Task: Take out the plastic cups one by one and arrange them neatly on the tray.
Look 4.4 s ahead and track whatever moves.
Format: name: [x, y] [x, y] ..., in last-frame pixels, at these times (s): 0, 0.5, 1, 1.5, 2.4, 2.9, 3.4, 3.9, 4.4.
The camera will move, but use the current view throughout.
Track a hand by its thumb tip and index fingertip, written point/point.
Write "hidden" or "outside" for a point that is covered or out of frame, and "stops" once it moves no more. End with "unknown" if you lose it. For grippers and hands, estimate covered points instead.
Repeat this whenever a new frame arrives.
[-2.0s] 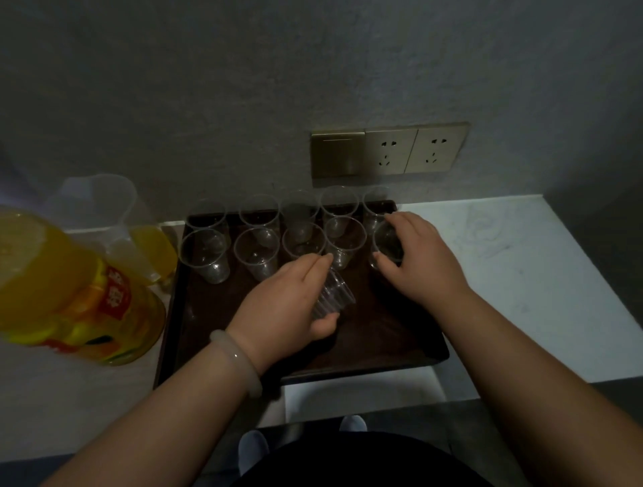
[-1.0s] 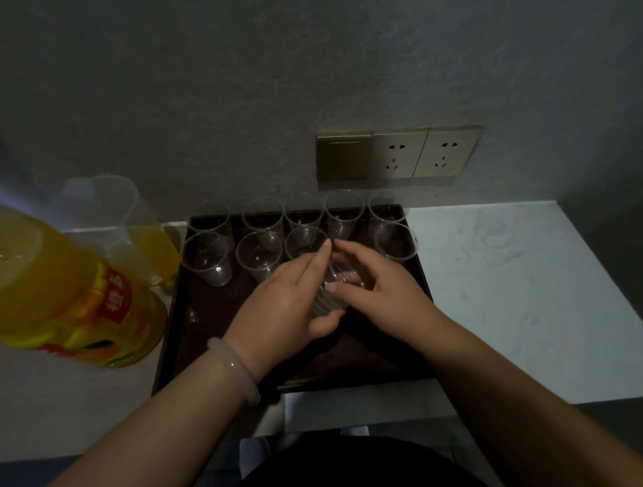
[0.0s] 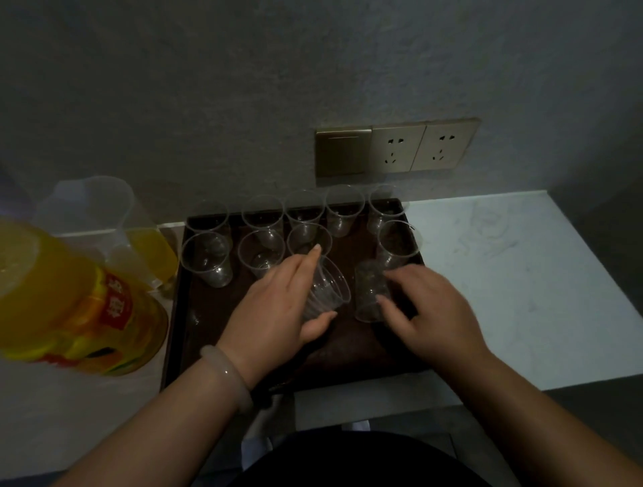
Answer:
stack of clear plastic cups: [321, 289] [316, 297] [311, 297] [307, 299] [300, 300] [302, 298] [305, 299] [318, 298] [326, 300]
clear plastic cup: [370, 291] [368, 290] [362, 285] [359, 286] [350, 277] [344, 242] [347, 244] [352, 245] [352, 245]
left hand: [335, 314]/[317, 243] [326, 323]/[308, 253] [320, 324]/[303, 251] [316, 324]/[297, 251] [307, 323]/[292, 253] [309, 320]/[293, 252] [313, 321]/[298, 250] [327, 324]/[319, 262] [338, 325]/[332, 253]
right hand: [383, 295]/[384, 275] [372, 323]/[370, 298] [377, 289]/[370, 277] [379, 264]/[371, 263] [338, 290]/[331, 227] [331, 265]/[330, 209] [334, 267]/[334, 206] [326, 318]/[319, 242] [335, 322]/[322, 255]

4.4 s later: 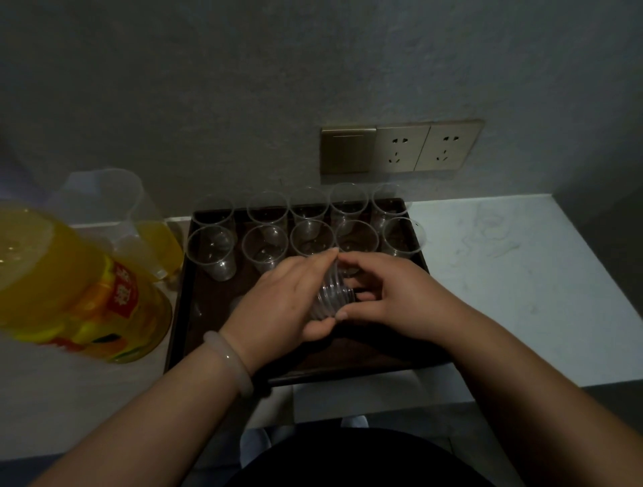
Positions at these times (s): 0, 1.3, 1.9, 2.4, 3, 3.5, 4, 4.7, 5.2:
stack of clear plastic cups: [328, 294] [324, 304] [320, 302] [315, 298] [318, 300] [302, 307] [303, 310] [304, 308] [296, 298]
clear plastic cup: hidden [406, 281] [406, 279] [421, 272] stops
left hand: [338, 319]/[335, 249] [331, 330]/[332, 263] [329, 325]/[326, 263] [332, 323]/[321, 268] [333, 325]/[327, 269] [310, 334]/[305, 274] [313, 336]/[309, 275] [313, 333]/[309, 273] [312, 324]/[302, 262]
right hand: [335, 316]/[324, 250] [396, 292]/[399, 250] [397, 289]/[404, 240] [320, 300]/[319, 257] [326, 293]/[332, 256] [351, 292]/[354, 224] [354, 301]/[345, 244] [351, 296]/[349, 239] [297, 304]/[300, 246]

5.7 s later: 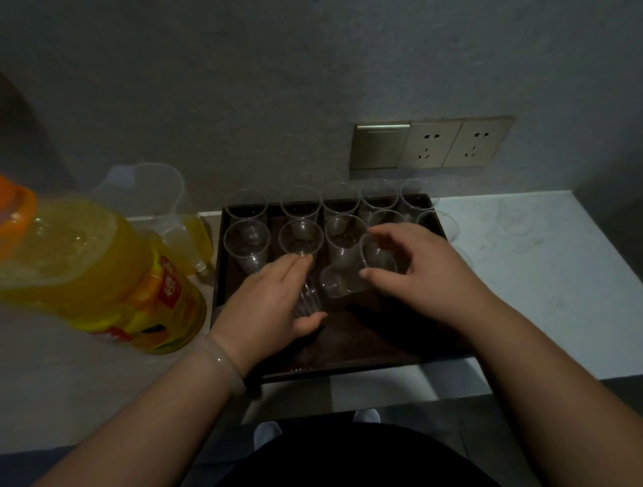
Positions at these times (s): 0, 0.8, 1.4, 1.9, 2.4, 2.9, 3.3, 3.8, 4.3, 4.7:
stack of clear plastic cups: [305, 300] [293, 304] [289, 301] [278, 298] [278, 292] [269, 307] [264, 310] [264, 309] [257, 290] [241, 312]
clear plastic cup: hidden hidden hidden hidden hidden [311, 270] [301, 282] [299, 282] [290, 286] [290, 286]
left hand: [319, 321]/[307, 259] [305, 325]/[295, 263] [299, 326]/[289, 251] [300, 331]/[283, 240] [300, 317]/[290, 256] [292, 317]/[275, 250] [287, 317]/[265, 252] [286, 316]/[265, 250] [272, 320]/[255, 240] [263, 332]/[247, 270]
right hand: [360, 271]/[363, 223] [337, 293]/[332, 240] [283, 304]/[286, 255] [278, 297]/[279, 265] [282, 286]/[277, 256] [303, 279]/[309, 220] [293, 298]/[291, 237] [289, 304]/[288, 248] [252, 303]/[255, 242] [252, 286]/[258, 245]

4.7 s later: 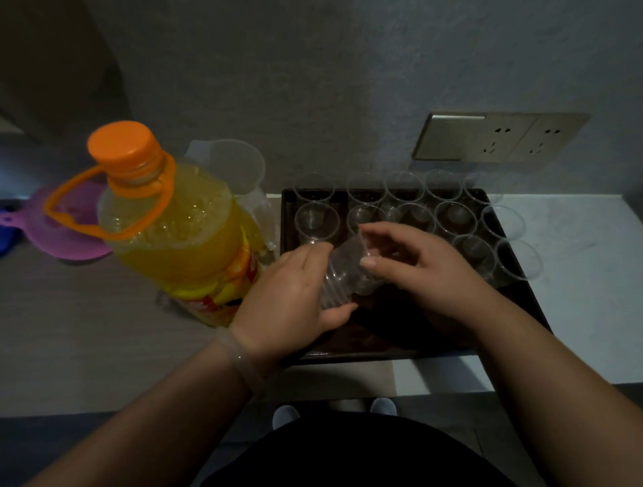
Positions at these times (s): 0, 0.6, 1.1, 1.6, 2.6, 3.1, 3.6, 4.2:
stack of clear plastic cups: [331, 289] [299, 323] [287, 334] [285, 334] [290, 359] [283, 360] [279, 359] [324, 317]
clear plastic cup: [355, 261] [337, 254] [313, 271] [308, 263] stops
left hand: [356, 309]/[334, 249] [327, 338]/[314, 268] [311, 352]/[309, 288] [311, 347]/[307, 278] [305, 379]/[299, 306] [285, 385]/[274, 309] [287, 382]/[271, 305] [334, 335]/[328, 245]
right hand: [362, 262]/[355, 224] [323, 260]/[343, 207] [302, 295]/[300, 235] [300, 293]/[293, 234] [295, 348]/[292, 311] [308, 339]/[325, 282] [293, 343]/[308, 284] [331, 306]/[331, 259]

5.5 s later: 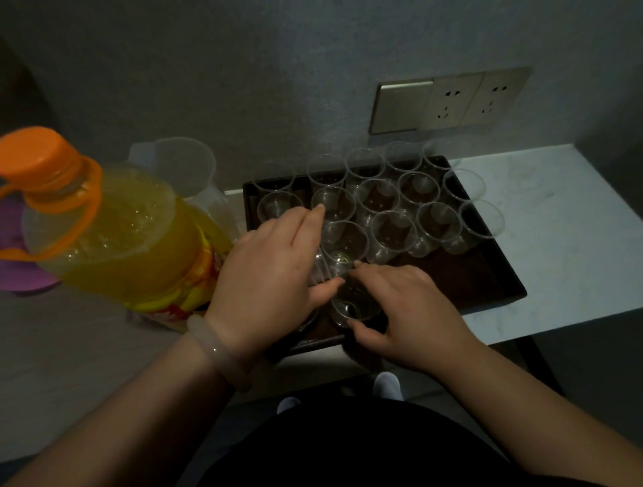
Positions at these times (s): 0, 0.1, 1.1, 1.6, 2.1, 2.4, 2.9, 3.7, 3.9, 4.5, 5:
stack of clear plastic cups: [318, 271] [318, 270] [352, 258] [348, 244] [361, 242] [366, 243] [380, 247] [392, 235] [406, 231] [418, 231] [428, 234]
clear plastic cup: hidden hidden [370, 249] [420, 238] [417, 276] [407, 282] stops
clear plastic cup: hidden hidden hidden hidden hidden hidden hidden [491, 225] [490, 243] [459, 272] [455, 268]
left hand: [337, 280]/[311, 209] [337, 281]/[312, 209] [368, 283]/[354, 213] [366, 261]/[347, 198] [384, 263]/[363, 197] [390, 263]/[369, 200] [388, 270]/[394, 196] [389, 260]/[400, 178] [400, 257]/[410, 176] [412, 256]/[426, 178] [423, 259]/[439, 180]
right hand: [350, 323]/[347, 275] [349, 321]/[346, 274] [374, 255]/[380, 213] [444, 237]/[442, 198] [416, 289]/[411, 242] [404, 301]/[401, 254] [422, 276]/[418, 233] [510, 219]/[514, 179] [490, 244]/[495, 202] [450, 285]/[455, 244] [452, 285]/[456, 242]

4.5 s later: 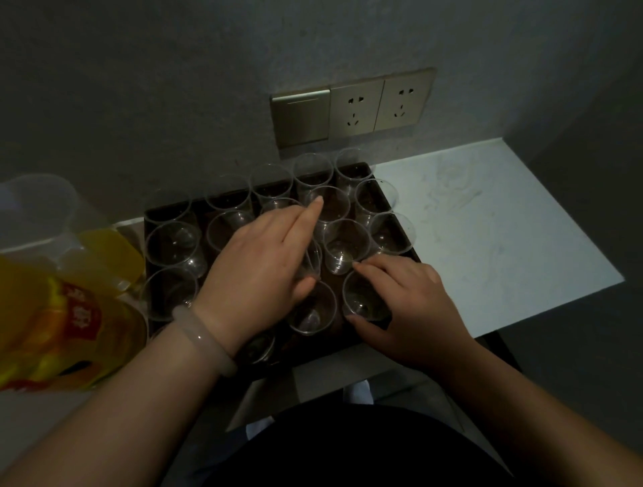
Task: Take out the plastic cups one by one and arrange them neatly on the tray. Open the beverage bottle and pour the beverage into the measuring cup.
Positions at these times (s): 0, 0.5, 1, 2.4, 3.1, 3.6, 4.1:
clear plastic cup: hidden hidden [363, 247] [404, 275] [389, 286] [375, 296] [375, 296]
left hand: [307, 288]/[310, 203] [318, 290]/[324, 204] [362, 282]/[365, 184] [348, 276]/[341, 239] [292, 292]/[289, 247] [163, 339]/[170, 292] [85, 375]/[102, 329]
right hand: [351, 314]/[358, 267] [349, 316]/[359, 264] [348, 264]/[360, 190] [389, 290]/[396, 252] [339, 277]/[339, 234] [176, 316]/[187, 276] [69, 324]/[104, 300]

